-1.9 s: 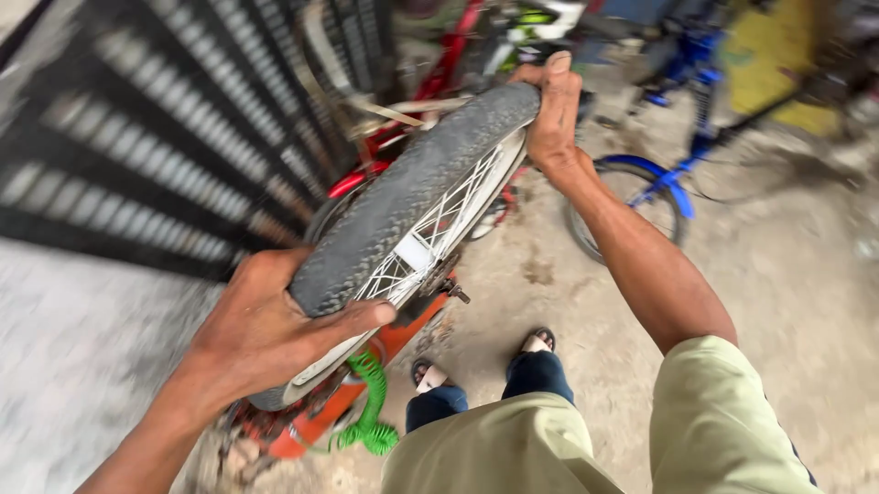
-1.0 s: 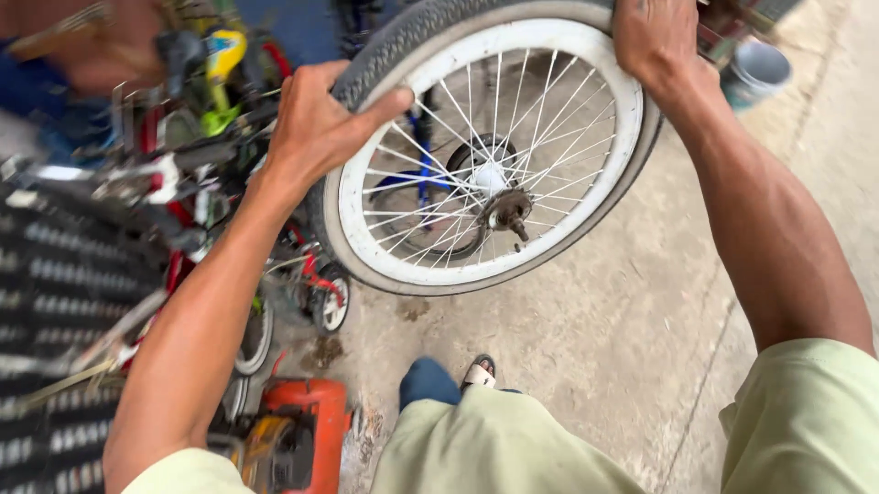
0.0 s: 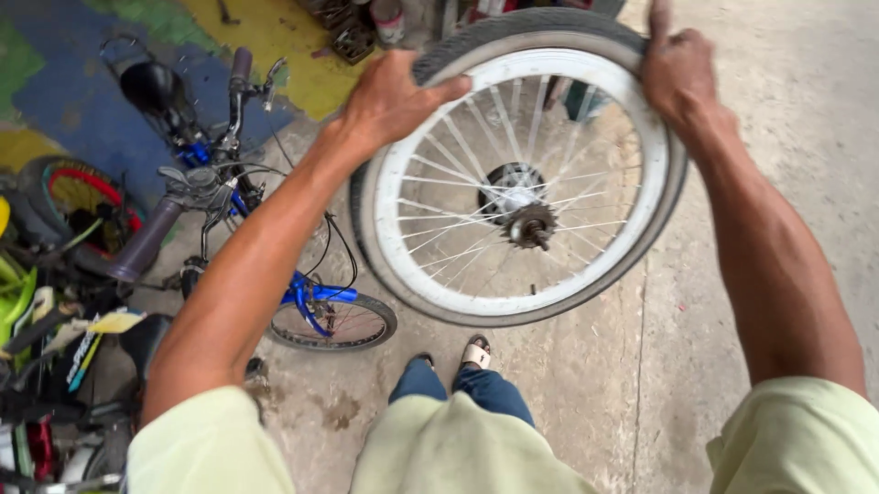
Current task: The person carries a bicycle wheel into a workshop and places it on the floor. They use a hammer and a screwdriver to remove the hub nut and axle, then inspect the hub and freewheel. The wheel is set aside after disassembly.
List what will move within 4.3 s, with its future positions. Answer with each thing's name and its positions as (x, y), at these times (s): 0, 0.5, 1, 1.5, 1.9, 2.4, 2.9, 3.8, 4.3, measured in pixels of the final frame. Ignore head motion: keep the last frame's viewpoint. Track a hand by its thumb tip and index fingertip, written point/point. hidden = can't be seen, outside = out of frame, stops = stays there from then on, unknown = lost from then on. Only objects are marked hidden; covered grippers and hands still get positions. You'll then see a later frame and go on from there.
white-rimmed bicycle wheel: (519, 172) (536, 115) (475, 24) outside outside outside outside outside outside
left hand: (467, 95)/(438, 98) (495, 56)/(466, 62) outside outside outside outside outside outside outside
right hand: (663, 5)/(665, 63) outside/(656, 32) outside outside outside outside outside outside outside

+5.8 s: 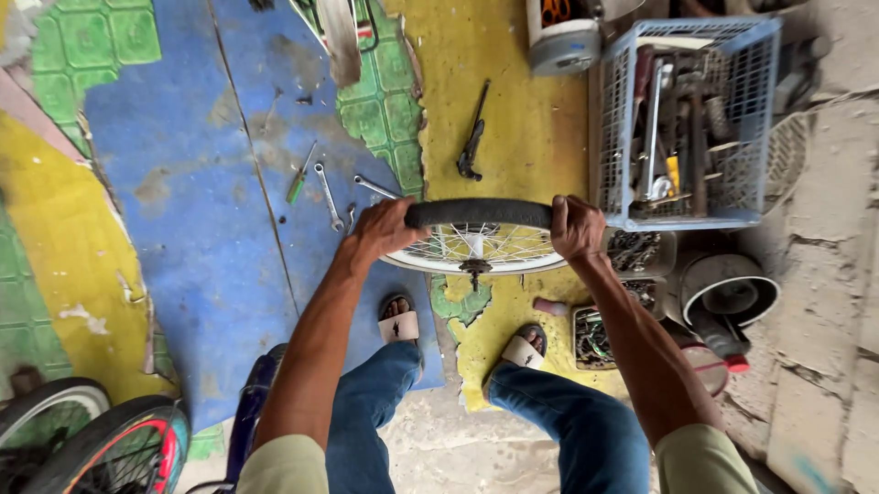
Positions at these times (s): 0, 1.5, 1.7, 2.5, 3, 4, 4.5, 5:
white-rimmed bicycle wheel: (477, 239) (485, 204) (484, 203) (477, 200) stops
dark claw hammer: (696, 144) (696, 144) (696, 144) (696, 144) (696, 144) (704, 127) (695, 124) (692, 128)
left hand: (431, 235)/(424, 214) (459, 126)/(452, 103) (466, 127)/(456, 101) (490, 144)/(480, 107) (481, 152)/(472, 110) (640, 382)/(641, 373) unknown
right hand: (554, 180)/(552, 208) (534, 163)/(543, 143) (575, 141)/(578, 134) (699, 163)/(716, 153) (684, 159)/(711, 155) (696, 155)/(711, 159) (692, 161)/(711, 168) (681, 160)/(705, 169)

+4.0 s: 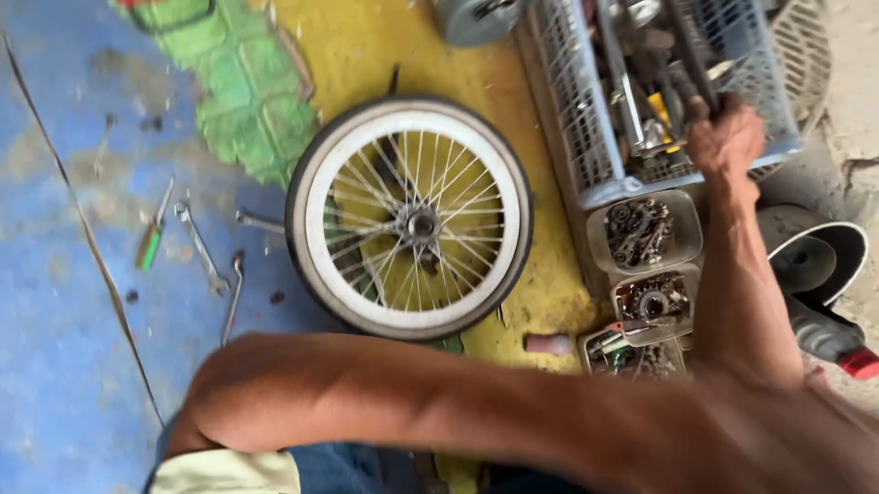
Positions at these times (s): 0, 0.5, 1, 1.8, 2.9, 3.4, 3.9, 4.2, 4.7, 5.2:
dark claw hammer: (691, 58) (668, 66) (666, 72) (669, 70) (659, 82) (657, 87) (665, 89) (669, 89) (671, 88) (710, 95)
right hand: (692, 96)/(711, 100) (685, 111)/(712, 117) (670, 115)/(703, 121) (667, 112)/(688, 120) (675, 110)/(685, 129) (680, 108)/(685, 129) (680, 110)/(684, 134) (681, 109)/(686, 131) (685, 106)/(686, 131) (700, 101)/(699, 122)

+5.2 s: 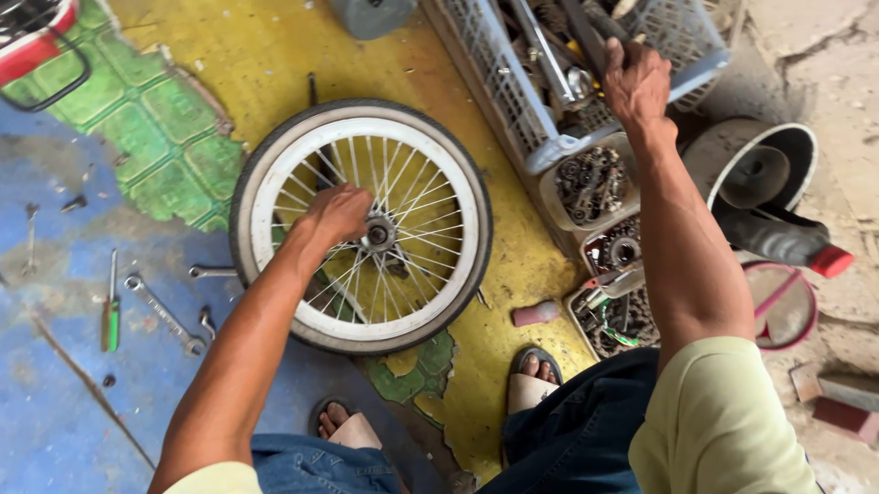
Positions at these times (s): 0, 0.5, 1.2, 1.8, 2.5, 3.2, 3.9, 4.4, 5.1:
dark claw hammer: (584, 27) (619, 21) (619, 21) outside (521, 13) (502, 14) (503, 21) (513, 26) (513, 26)
left hand: (349, 221)/(359, 216) (352, 223)/(357, 218) (353, 195)/(351, 181) (332, 179)/(312, 129) (314, 188)/(289, 134) (282, 187)/(274, 134) (280, 186)/(267, 135) (248, 129)/(216, 117) (268, 144)/(228, 81)
right hand: (611, 27)/(618, 48) (674, 58)/(692, 67) (576, 63)/(607, 30) (584, 49)/(606, 39) (535, 64)/(563, 48) (529, 49)/(558, 53) (528, 43)/(559, 43) (508, 12)/(533, 10) outside

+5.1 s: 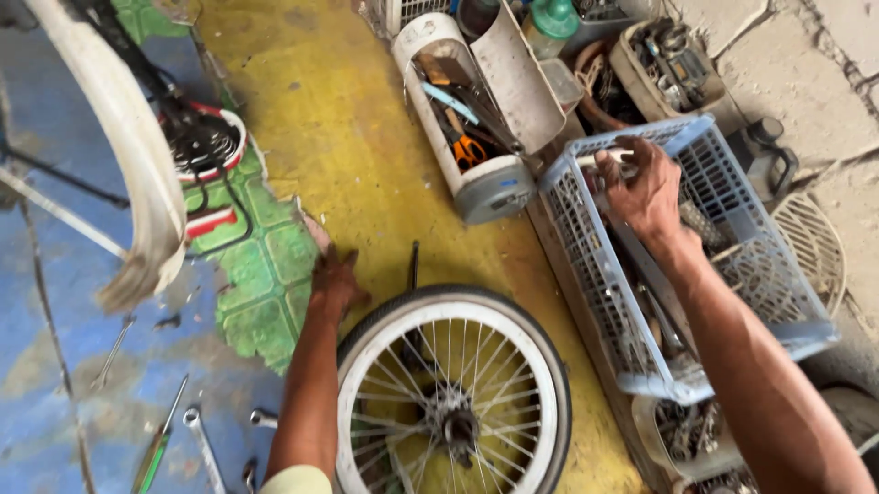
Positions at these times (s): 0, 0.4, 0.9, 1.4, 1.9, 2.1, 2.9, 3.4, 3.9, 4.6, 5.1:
translucent plastic jar of small parts: (544, 38) (544, 38) (544, 38) (548, 33) (566, 34) (576, 34) (345, 341) (316, 452) (259, 413) (249, 394) (249, 394)
green domed lid: (554, 16) (554, 16) (554, 16) (555, 18) outside (618, 11) (361, 307) (337, 370) (348, 329) (333, 315) (331, 320)
left hand: (376, 300)/(358, 240) (376, 309)/(356, 248) (374, 314)/(354, 257) (373, 316)/(356, 261) (374, 306)/(357, 247) (376, 303)/(357, 242) (381, 380)/(329, 295) (332, 479)/(339, 387) (300, 432)/(238, 383) (261, 400)/(198, 366) (269, 373)/(276, 362)
right hand: (600, 155)/(622, 142) (563, 70)/(589, 52) (533, 19)/outside (541, 12)/outside (595, 4)/outside (579, 35)/outside (355, 367)/(359, 300) (354, 457)/(300, 372) (318, 384)/(322, 324) (295, 366)/(302, 304) (294, 374)/(299, 304)

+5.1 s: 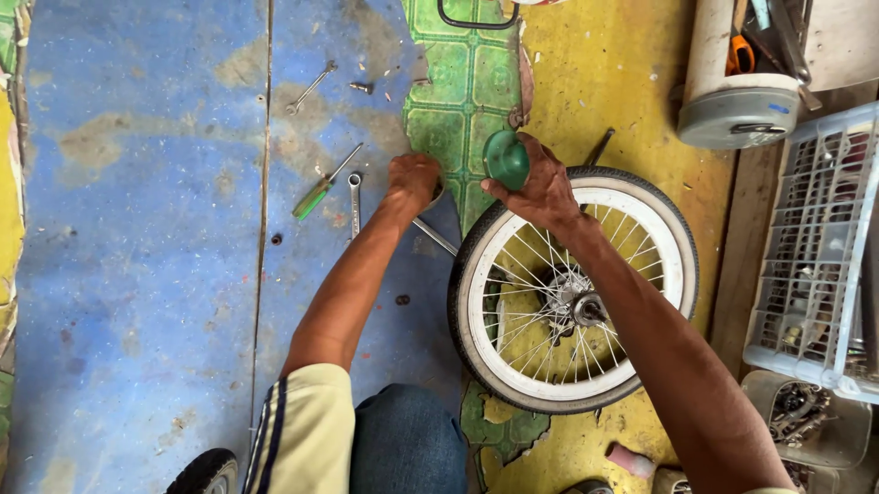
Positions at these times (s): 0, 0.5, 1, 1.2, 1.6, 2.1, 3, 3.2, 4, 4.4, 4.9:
dark claw hammer: (867, 283) (867, 283) (867, 283) (867, 283) (867, 283) (867, 283) (869, 239) (863, 242) (795, 272) (633, 315) (634, 321)
green domed lid: (505, 159) (495, 141) (474, 158) (464, 165) stops
short metal punch: hidden hidden (559, 170) (629, 193) (640, 228) (636, 252) (620, 212) (601, 219) (559, 281) (562, 289) (563, 293)
left hand: (425, 179)/(432, 173) (426, 178)/(433, 156) (551, 151)/(553, 147) (619, 192)/(618, 185) (644, 240)/(645, 231) (648, 264)/(638, 254) (630, 219)/(627, 212) (610, 231)/(606, 228) (567, 293)/(558, 281) (565, 298)/(560, 291) (567, 301)/(563, 293)
right hand: (475, 186)/(512, 124) (465, 165)/(520, 98) (551, 175)/(552, 164) (649, 191)/(643, 204) (717, 242)/(704, 249) (668, 231)/(667, 240) (844, 265)/(874, 268) (850, 270)/(878, 270) (772, 331)/(773, 330) (661, 361)/(654, 344) (661, 369)/(659, 337)

